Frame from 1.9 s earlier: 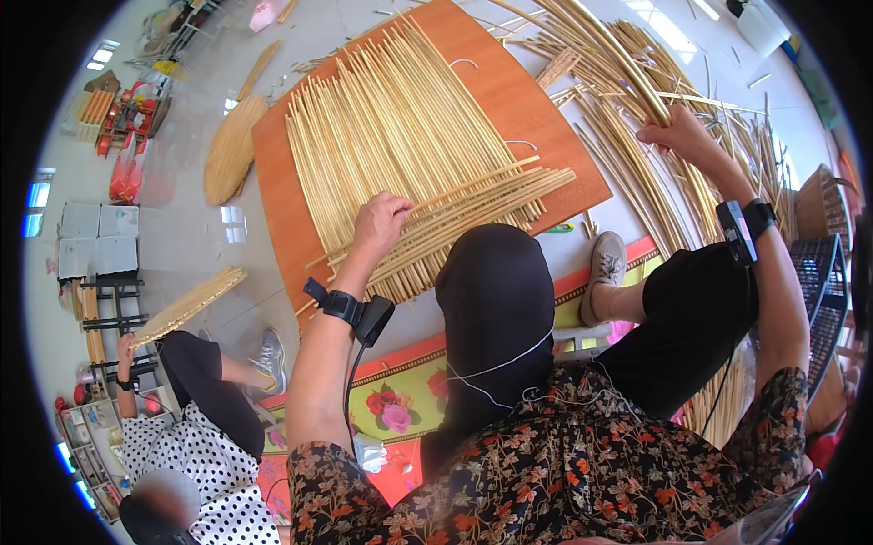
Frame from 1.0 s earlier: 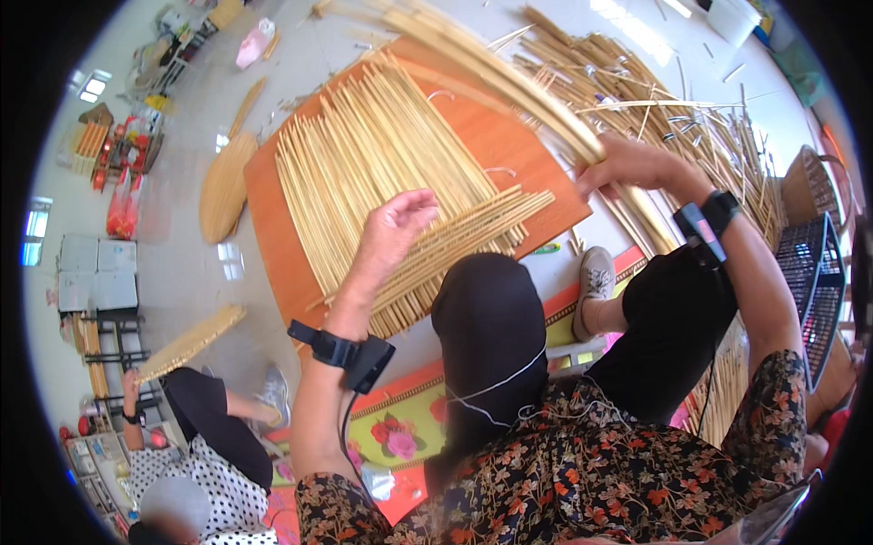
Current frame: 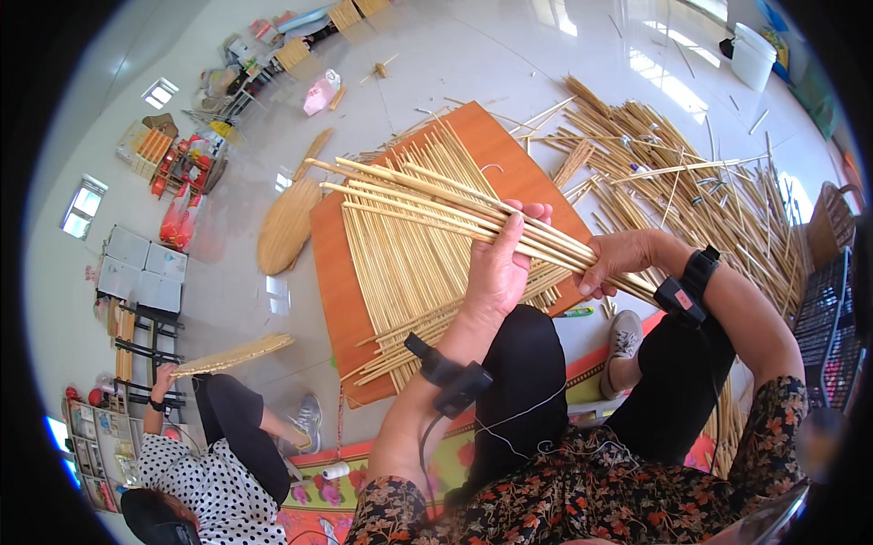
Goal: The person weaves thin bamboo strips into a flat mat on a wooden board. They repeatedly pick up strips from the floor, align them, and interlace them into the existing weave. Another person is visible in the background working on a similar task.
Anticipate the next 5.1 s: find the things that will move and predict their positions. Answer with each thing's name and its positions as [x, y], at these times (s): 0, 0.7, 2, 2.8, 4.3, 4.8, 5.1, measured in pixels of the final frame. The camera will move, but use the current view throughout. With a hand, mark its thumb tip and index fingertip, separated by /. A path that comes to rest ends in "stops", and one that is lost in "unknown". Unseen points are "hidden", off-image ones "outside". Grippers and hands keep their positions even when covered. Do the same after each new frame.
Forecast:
small bundle of bamboo strips: [516, 232] [529, 230] [550, 222] [619, 181] [530, 209] [552, 180] [636, 172]
single bamboo strip: hidden hidden [480, 238] [438, 284] hidden hidden hidden
left hand: [516, 219]/[518, 205] [509, 222]/[503, 201] [448, 238]/[453, 242] [379, 304]/[384, 306] [563, 201]/[568, 186] [599, 175]/[598, 181] [693, 194]/[684, 194]
right hand: [581, 297]/[585, 294] [582, 274]/[569, 278] [590, 251]/[592, 241] [631, 214]/[635, 213] [556, 273]/[558, 274] [595, 267]/[593, 262] [645, 253]/[639, 242]

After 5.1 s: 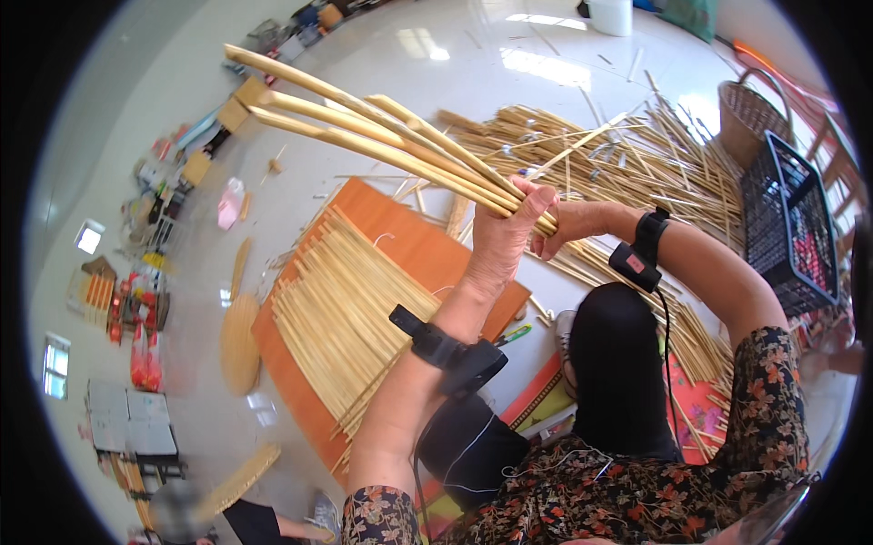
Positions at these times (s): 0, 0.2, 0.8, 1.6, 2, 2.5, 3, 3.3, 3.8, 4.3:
small bundle of bamboo strips: [498, 195] [578, 206] [582, 223] [474, 247] [474, 251] [468, 250] [486, 242] [492, 238] [474, 234] [456, 240]
left hand: [550, 195]/[544, 198] [595, 234]/[590, 231] [586, 249]/[584, 254] [467, 211]/[471, 233] [478, 205]/[480, 242] [472, 201]/[479, 238] [493, 208]/[499, 241] [497, 207]/[514, 216] [489, 205]/[499, 198] [482, 217]/[482, 191]
right hand: [546, 261]/[536, 253] [560, 272]/[547, 250] [558, 293]/[555, 287] [568, 313]/[576, 312] [571, 314]/[575, 311] [580, 309]/[588, 298] [583, 326]/[589, 315] [587, 323]/[593, 312] [593, 309]/[605, 305] [596, 292]/[608, 312]

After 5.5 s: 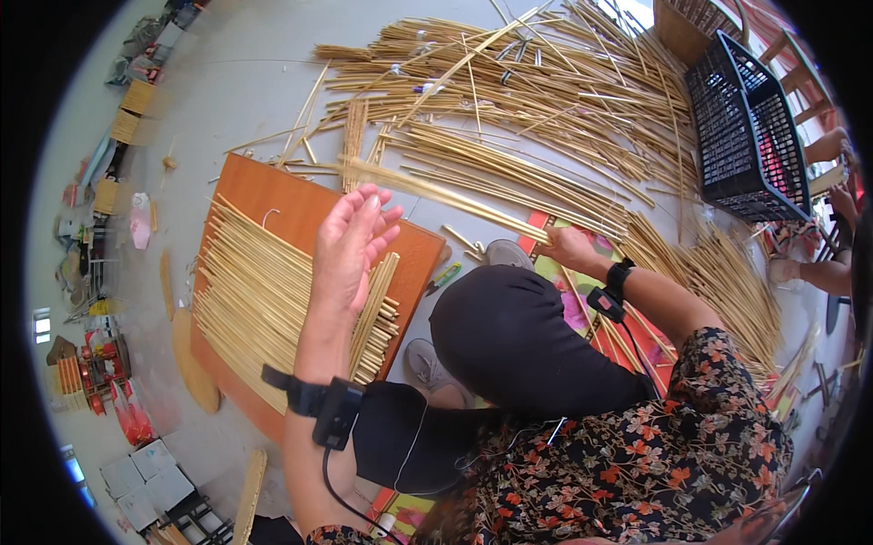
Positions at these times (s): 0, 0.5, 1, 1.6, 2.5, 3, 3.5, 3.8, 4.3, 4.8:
small bundle of bamboo strips: [484, 213] [476, 215] [468, 204] stops
large bundle of bamboo strips: [507, 177] [507, 177] [507, 177] [505, 165] [506, 182] [511, 178] [509, 184] [507, 177] [515, 173] [517, 82]
left hand: [372, 198]/[376, 188] [379, 223]/[389, 216] [381, 213]/[391, 209] [377, 209]/[389, 205] [385, 207]/[396, 205] [396, 204]/[406, 202] unknown
right hand: [534, 250]/[548, 244] [523, 249]/[530, 234] [537, 206]/[536, 168] [541, 187]/[538, 179] [538, 199]/[537, 193] [542, 194]/[539, 188] [536, 193]/[532, 184] [535, 187]/[533, 180] [547, 181]/[546, 179] [528, 121]/[519, 108]

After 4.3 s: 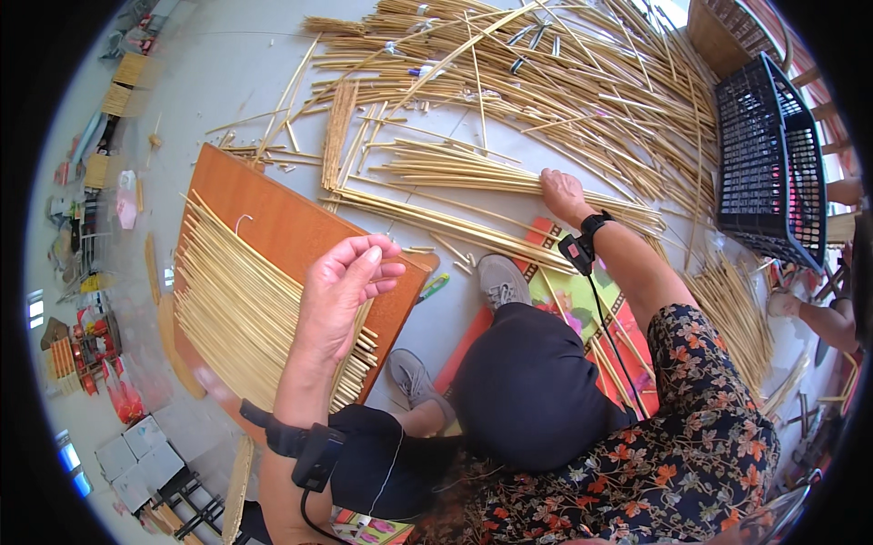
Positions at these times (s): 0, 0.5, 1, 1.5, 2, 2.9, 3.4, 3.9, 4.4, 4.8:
large bundle of bamboo strips: [516, 178] [524, 91] [576, 53] [565, 93] [560, 73] [577, 38] [544, 66] [520, 84] [668, 132] [703, 117]
pair of short bamboo strips: hidden hidden hidden hidden hidden hidden [463, 192] [357, 207] [374, 183] [447, 139]
left hand: [374, 249]/[388, 245] [454, 197]/[442, 170] [626, 78]/[583, 25] [604, 120]/[582, 88] [595, 92]/[584, 68] [539, 40]/[526, 29] [478, 202]/[477, 200] [360, 198]/[380, 200] [360, 158]/[370, 160] [430, 119]/[435, 124]
right hand: [549, 185]/[549, 183] [537, 133]/[528, 114] [535, 115]/[523, 74] [525, 144]/[519, 103] [522, 133]/[518, 113] [546, 99]/[529, 81] [492, 119]/[470, 98] [474, 105]/[471, 104] [639, 77]/[620, 80] [644, 86]/[622, 86]

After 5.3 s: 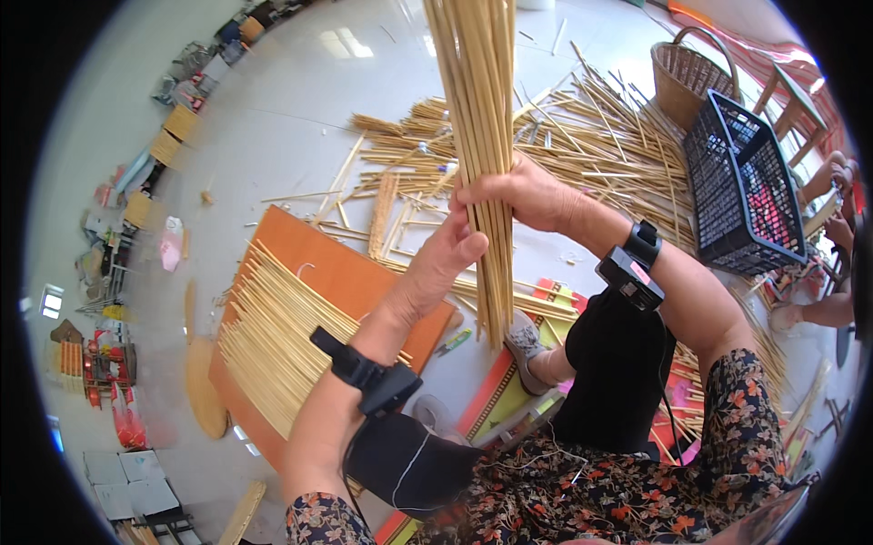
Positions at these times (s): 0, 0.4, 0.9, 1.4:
large bundle of bamboo strips: [486, 150] [432, 197] [411, 202] [410, 206]
left hand: [477, 227]/[485, 198] [428, 213]/[439, 200] [404, 223]/[415, 216] [386, 212]/[388, 200]
right hand: [464, 194]/[457, 191] [444, 266]/[433, 262] [425, 268]/[410, 267] [425, 270]/[414, 267]

